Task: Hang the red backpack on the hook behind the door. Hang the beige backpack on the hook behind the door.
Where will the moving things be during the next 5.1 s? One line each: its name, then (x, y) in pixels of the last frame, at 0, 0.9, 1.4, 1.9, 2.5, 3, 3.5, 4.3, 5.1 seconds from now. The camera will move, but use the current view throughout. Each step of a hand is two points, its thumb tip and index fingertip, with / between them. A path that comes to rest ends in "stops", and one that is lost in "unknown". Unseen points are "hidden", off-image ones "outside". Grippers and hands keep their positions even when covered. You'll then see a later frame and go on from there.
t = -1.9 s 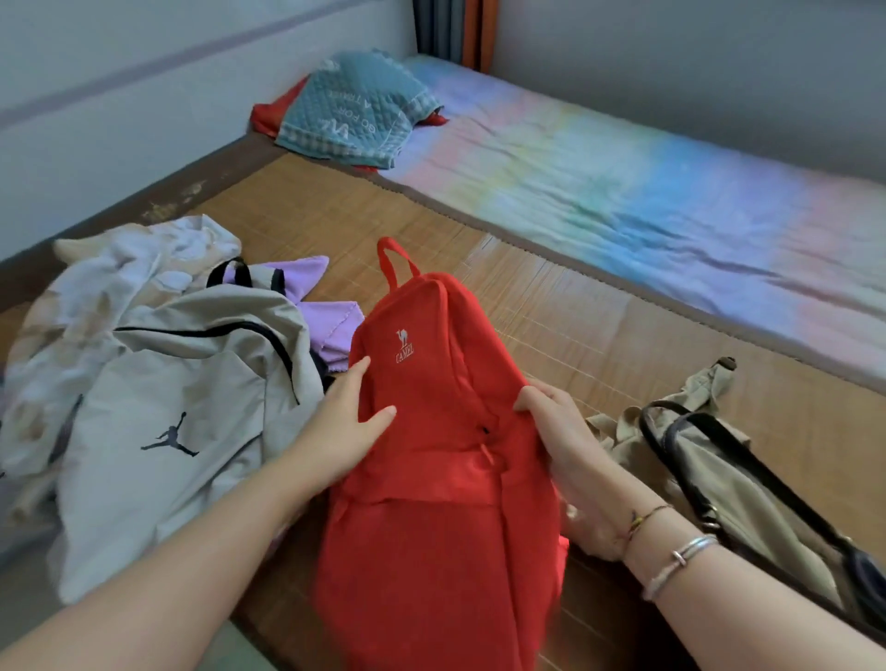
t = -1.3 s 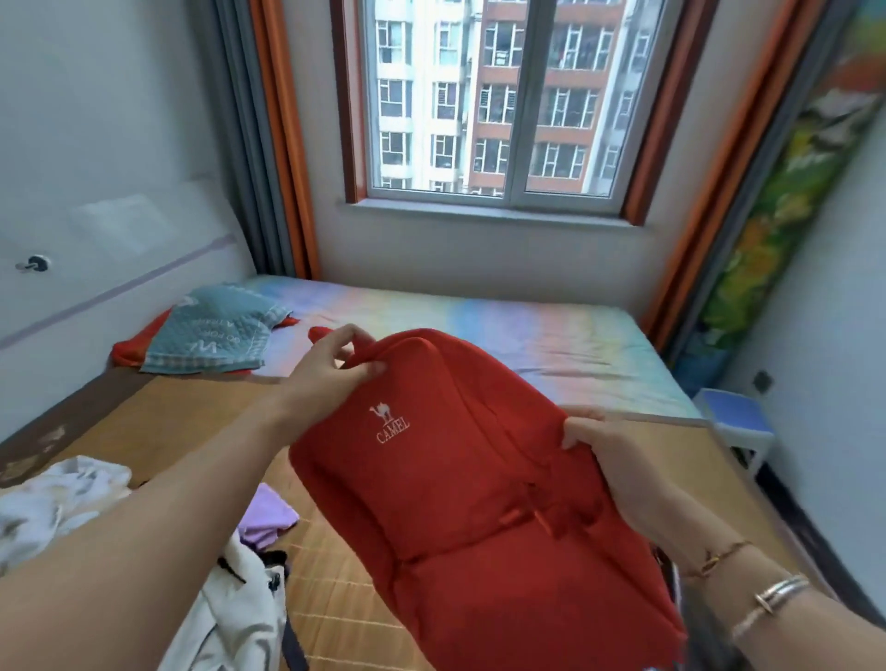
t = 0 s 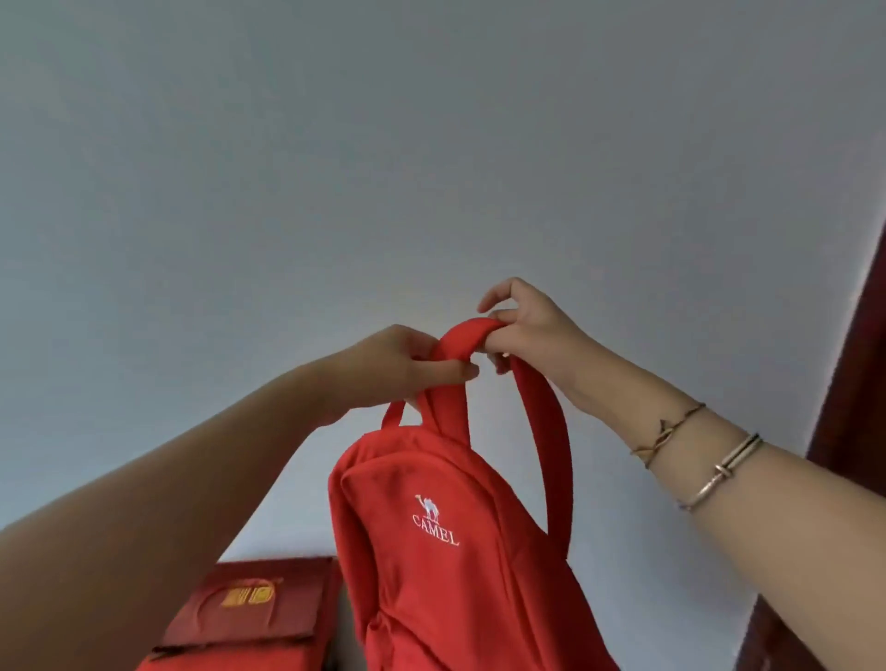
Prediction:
red backpack: (464, 588) outside outside outside outside outside stops
left hand: (480, 371)/(464, 386) outside outside outside outside outside unknown
right hand: (473, 348)/(474, 314) outside outside outside outside outside unknown

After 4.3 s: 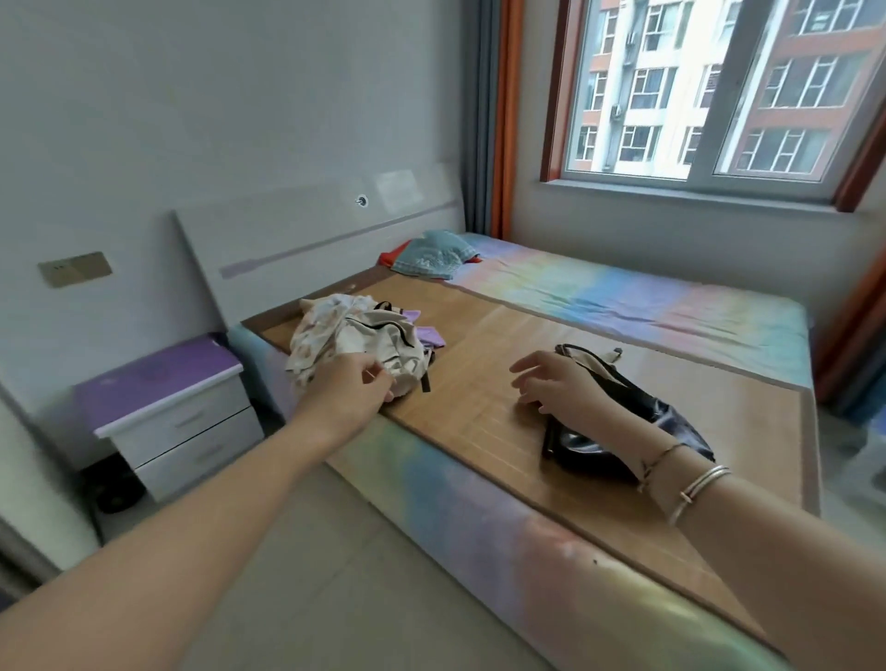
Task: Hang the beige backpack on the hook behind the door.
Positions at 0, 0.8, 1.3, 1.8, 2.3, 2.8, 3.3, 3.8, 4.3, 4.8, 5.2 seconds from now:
beige backpack: (592, 362) (592, 362) (592, 362) (560, 368) (517, 280) (619, 263) outside hidden hidden hidden hidden
black leather handbag: (630, 436) (630, 436) (630, 436) (608, 403) (569, 305) hidden hidden hidden hidden hidden hidden
left hand: (396, 369)/(403, 386) (525, 318)/(530, 322) (538, 351)/(537, 343) (555, 354)/(554, 357) (538, 257)/(552, 250) (645, 177)/(661, 168) outside unknown
right hand: (532, 378)/(517, 372) (590, 328)/(584, 330) (570, 348)/(567, 349) (569, 351)/(574, 343) (592, 291)/(596, 282) (673, 211)/(662, 203) outside unknown

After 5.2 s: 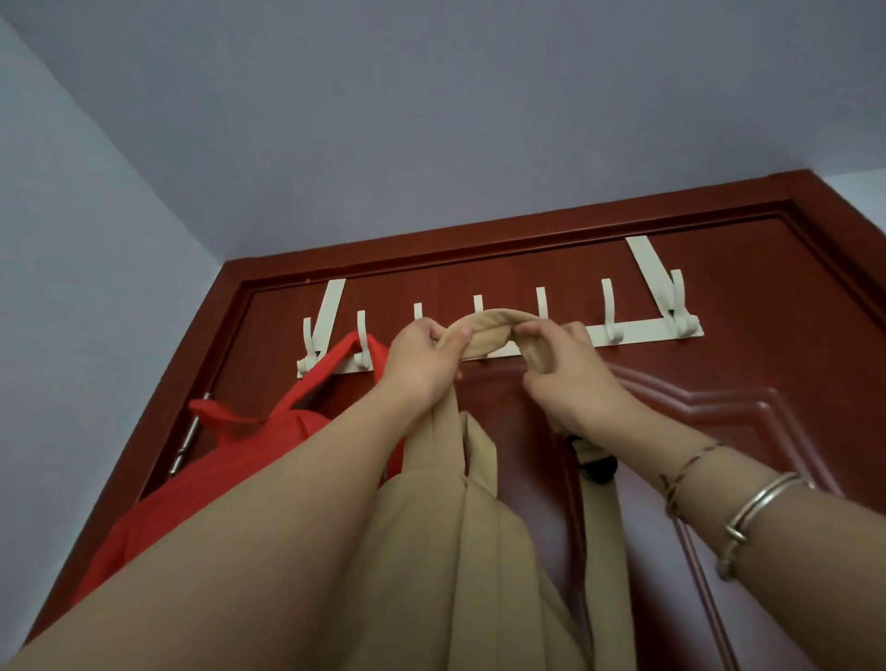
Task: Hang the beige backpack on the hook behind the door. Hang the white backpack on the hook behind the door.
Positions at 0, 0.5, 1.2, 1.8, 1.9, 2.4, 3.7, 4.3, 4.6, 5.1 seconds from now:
beige backpack: (450, 595) (432, 475) outside hidden hidden hidden hidden hidden hidden hidden
left hand: (464, 318)/(452, 342) (399, 292)/(394, 305) (431, 443)/(426, 395) unknown
right hand: (529, 365)/(506, 320) (444, 314)/(440, 299) (529, 535)/(491, 470) unknown

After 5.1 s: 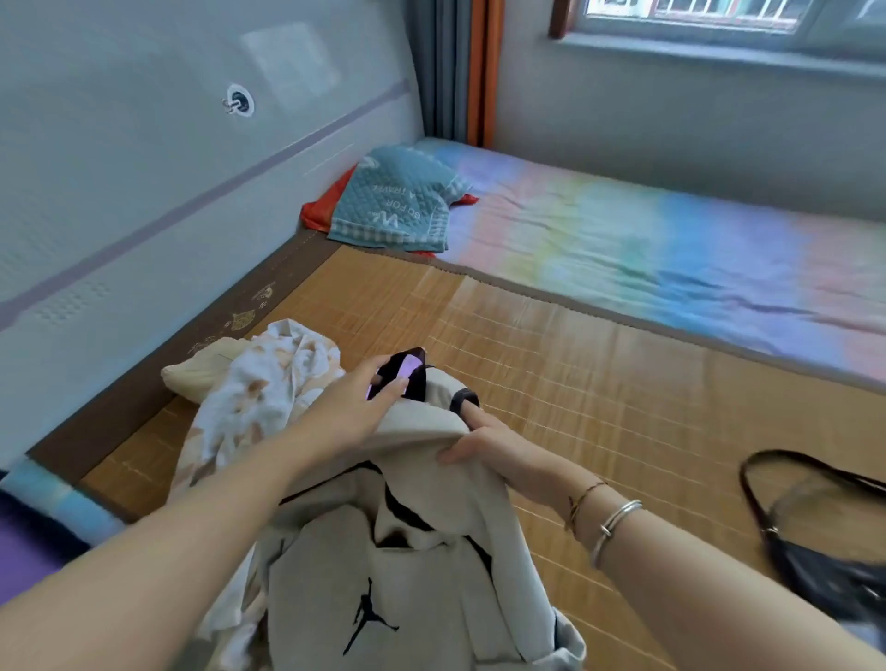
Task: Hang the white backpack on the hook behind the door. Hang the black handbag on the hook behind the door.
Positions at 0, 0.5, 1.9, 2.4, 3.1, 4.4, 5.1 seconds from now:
white backpack with black trim: (408, 581) outside hidden hidden hidden hidden hidden

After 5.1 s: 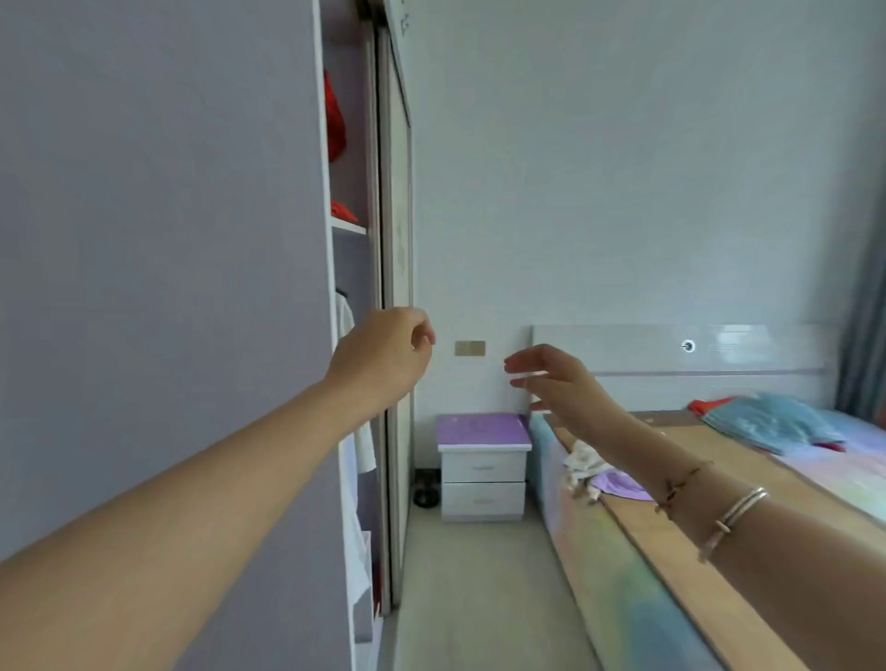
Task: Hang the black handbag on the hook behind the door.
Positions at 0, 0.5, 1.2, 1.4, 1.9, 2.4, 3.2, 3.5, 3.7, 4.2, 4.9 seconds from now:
black leather handbag: hidden outside outside outside outside outside outside outside (856, 586) (684, 586) outside
left hand: (434, 336)/(446, 345) (632, 370)/(640, 377) (872, 496)/(878, 507) outside outside outside (876, 544)/outside (809, 512)/(812, 507) (801, 496)/(780, 490) (619, 333)/(622, 362) outside
right hand: (535, 384)/(521, 368) (717, 422)/(698, 407) outside outside outside outside outside (866, 502)/(856, 492) (822, 451)/(808, 438) (643, 325)/(643, 319) (46, 204)/outside

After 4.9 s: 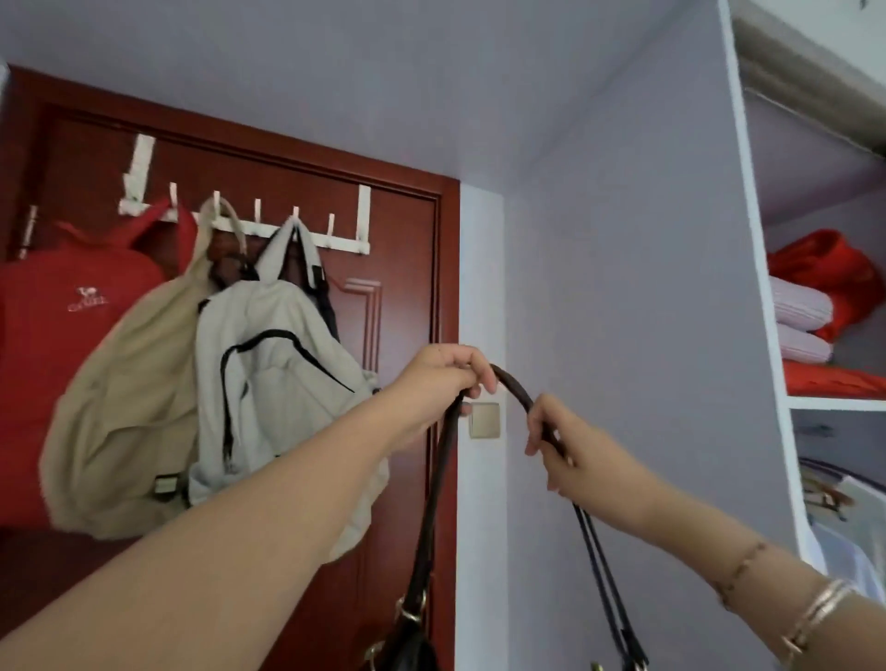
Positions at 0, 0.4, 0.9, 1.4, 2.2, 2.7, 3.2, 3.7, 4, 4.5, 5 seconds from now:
white backpack with black trim: (284, 408) (284, 408) (284, 408) (284, 408) (284, 408) (284, 408) (239, 414) (228, 407) (242, 379) (248, 343) (234, 348)
black leather handbag: (408, 650) (326, 447) (336, 369) (327, 314) (325, 377) (348, 414) stops
left hand: (467, 385)/(492, 393) (377, 301)/(406, 296) (358, 259)/(373, 249) (339, 220)/(356, 204) (336, 297)/(342, 266) (303, 349)/(310, 323) (236, 446)/(215, 411) (244, 361)/(204, 334) (233, 333)/(226, 308) (221, 305)/(225, 281) (202, 301)/(208, 280)
right hand: (553, 443)/(536, 440) (447, 344)/(435, 338) (406, 288)/(398, 272) (390, 238)/(383, 213) (372, 299)/(368, 268) (351, 354)/(345, 335) (233, 453)/(247, 444) (285, 326)/(293, 309) (287, 293)/(304, 276) (307, 259)/(301, 254) (320, 266)/(324, 259)

